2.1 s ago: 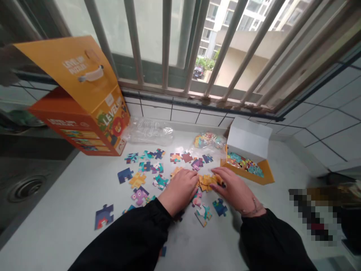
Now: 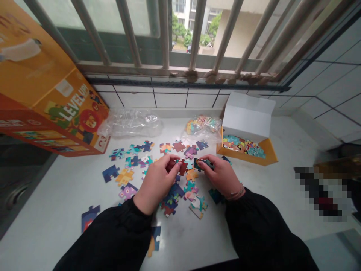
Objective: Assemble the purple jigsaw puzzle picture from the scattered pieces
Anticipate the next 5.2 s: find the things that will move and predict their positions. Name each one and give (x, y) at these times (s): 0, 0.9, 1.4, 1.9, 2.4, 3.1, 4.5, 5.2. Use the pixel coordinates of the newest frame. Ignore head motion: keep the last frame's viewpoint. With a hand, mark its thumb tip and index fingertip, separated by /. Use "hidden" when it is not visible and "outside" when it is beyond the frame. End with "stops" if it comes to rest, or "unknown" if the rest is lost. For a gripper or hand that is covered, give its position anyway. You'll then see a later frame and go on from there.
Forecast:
red-brown puzzle piece: (180, 166) (186, 185) hidden hidden hidden hidden (183, 178) (183, 178)
dark teal puzzle piece: hidden hidden hidden hidden hidden hidden (207, 162) (206, 175)
left hand: (181, 164)/(181, 162) (183, 184)/(189, 186) (177, 174)/(181, 174) (187, 177)/(186, 179) (182, 175)/(183, 170) (189, 179)/(188, 182) (183, 173)/(183, 168) (173, 167)/(171, 168)
right hand: (199, 163)/(198, 164) (213, 157)/(214, 150) (191, 180)/(194, 168) (199, 175)/(197, 164) (194, 176)/(197, 169) (213, 161)/(212, 159) (215, 160)/(212, 160) (204, 168)/(202, 167)

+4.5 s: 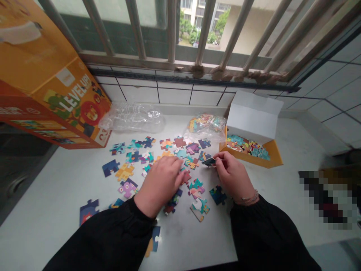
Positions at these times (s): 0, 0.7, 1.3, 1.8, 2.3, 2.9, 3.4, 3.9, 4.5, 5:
purple puzzle piece with eyes: (127, 187) (127, 187) (127, 187) (127, 187) (127, 187) (127, 187) (127, 187) (127, 187) (131, 178) (155, 164)
purple puzzle piece with eyes and navy edge: hidden (158, 192) (158, 192) (158, 192) (158, 192) (158, 192) (158, 192) (158, 192) (155, 194) (168, 168)
yellow-backed navy puzzle piece: (125, 172) (125, 172) (125, 172) (125, 172) (124, 179) (123, 190) (113, 261) hidden hidden hidden
dark teal puzzle piece: (209, 162) (207, 175) (207, 175) (207, 175) (207, 175) (207, 175) (207, 175) (207, 175) (207, 175) hidden
left hand: (184, 171)/(184, 166) (174, 165)/(172, 166) (159, 159)/(168, 152) (172, 167)/(169, 165) (149, 167)/(145, 166) (128, 188)/(126, 191) outside/(123, 265) (109, 221)/(107, 216) (133, 182)/(124, 184) (148, 164)/(149, 155)
right hand: (217, 160)/(214, 160) (206, 168)/(204, 166) (220, 160)/(216, 155) (218, 162)/(213, 160) (227, 169)/(226, 172) (208, 218)/(206, 213) outside/(139, 265) (152, 238)/(152, 226) (157, 204)/(159, 194) (170, 181)/(169, 171)

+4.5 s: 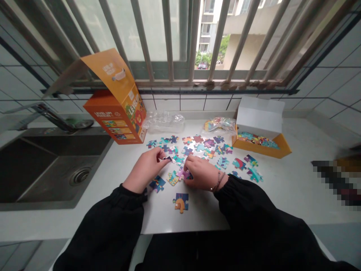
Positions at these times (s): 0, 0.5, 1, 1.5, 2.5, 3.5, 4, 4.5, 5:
purple puzzle piece with eyes: (167, 159) (183, 149) (179, 152) (180, 153) (185, 157) (190, 159) (189, 157) (184, 151) (185, 151)
purple puzzle piece with eyes and navy edge: (183, 174) (193, 152) (189, 154) (191, 153) (193, 156) (192, 153) (193, 154) (194, 149) (193, 151)
left hand: (170, 160)/(164, 160) (180, 146)/(179, 143) (176, 146)/(179, 144) (179, 148)/(178, 144) (193, 158)/(191, 160) (195, 165)/(192, 162) (196, 165)/(194, 162) (187, 150)/(184, 149) (187, 150)/(185, 149)
right hand: (187, 178)/(187, 172) (196, 159)/(195, 151) (193, 159)/(190, 151) (195, 158)/(190, 147) (192, 153)/(190, 153) (192, 148)/(194, 148) (191, 151)/(193, 150) (196, 145)/(199, 144) (195, 148)/(196, 147)

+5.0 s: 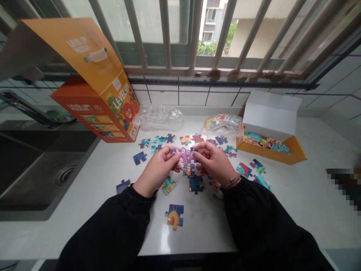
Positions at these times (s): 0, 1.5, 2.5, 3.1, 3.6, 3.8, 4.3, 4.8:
purple puzzle piece with eyes: (182, 155) (175, 162) (173, 158) (176, 164) stops
purple puzzle piece with eyes and navy edge: (191, 155) (183, 161) (184, 156) (186, 159) hidden hidden hidden (187, 161)
teal and purple puzzle piece: (231, 151) (231, 151) (228, 149) (225, 148) (188, 159) (188, 159) (188, 158) (208, 143)
left hand: (183, 156)/(181, 153) (189, 167)/(182, 168) (184, 157)/(180, 154) (182, 151)/(183, 157) (188, 161)/(185, 159) (186, 161)/(184, 158) stops
right hand: (193, 153)/(195, 151) (187, 162)/(189, 160) (225, 148)/(232, 145) (223, 152)/(226, 144) (198, 167)/(189, 153) (198, 167)/(189, 156) (194, 166)/(189, 153) (207, 147)/(211, 140)

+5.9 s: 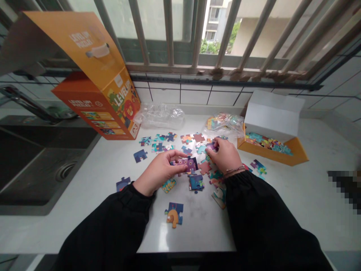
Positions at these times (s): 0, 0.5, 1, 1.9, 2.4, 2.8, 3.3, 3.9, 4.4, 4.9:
purple puzzle piece with eyes: (180, 163) (175, 159) (185, 167) (184, 167) (183, 167) (181, 167) (185, 163) (195, 147) (189, 151) (187, 154)
purple puzzle piece with eyes and navy edge: (192, 164) (190, 162) (197, 173) (195, 169) (194, 168) (192, 167) (195, 162) (203, 153) (198, 155) (196, 159)
purple puzzle piece with dark border: (213, 145) (215, 144) (192, 153) (189, 156) (188, 155) (184, 153) (182, 153) (172, 143) hidden hidden
left hand: (190, 168)/(188, 159) (189, 166)/(187, 162) (198, 171)/(198, 170) (188, 163)/(190, 157) (191, 155)/(190, 156) (185, 150)/(184, 153) (181, 149)/(180, 150) (177, 149)/(166, 147) (187, 158)/(182, 150) (197, 171)/(191, 153)
right hand: (208, 149)/(212, 145) (210, 146)/(215, 143) (195, 152)/(198, 148) (192, 153)/(193, 152) (192, 152)/(193, 149) (186, 161)/(187, 160) (187, 159)/(190, 161) (199, 146)/(201, 148) (196, 148)/(198, 150) (193, 151)/(195, 153)

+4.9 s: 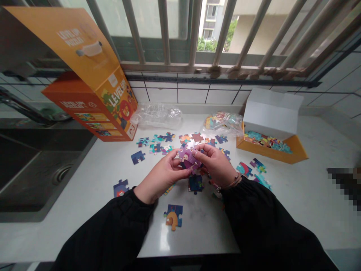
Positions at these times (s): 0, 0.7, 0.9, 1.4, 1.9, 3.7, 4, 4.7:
purple puzzle piece with eyes: (185, 155) (177, 158) (166, 148) (166, 147) (165, 146) (178, 148) (175, 151) (170, 159)
purple puzzle piece with eyes and navy edge: (195, 160) (187, 157) (179, 147) (180, 146) (178, 143) (191, 147) (189, 150) (184, 157)
purple puzzle piece with dark border: hidden (180, 197) (180, 197) (182, 194) (185, 162) (180, 162) (180, 163) (173, 177)
left hand: (195, 172)/(190, 154) (190, 161)/(188, 162) (178, 149)/(176, 153) (178, 149)/(176, 151) (176, 148)/(174, 151) (181, 161)/(180, 154) unknown
right hand: (192, 152)/(194, 154) (190, 153)/(189, 152) (191, 157)/(195, 161) (184, 199)/(180, 192) (185, 166)/(185, 157) (181, 163)/(185, 167) (181, 163)/(186, 165) (194, 185)/(189, 176)

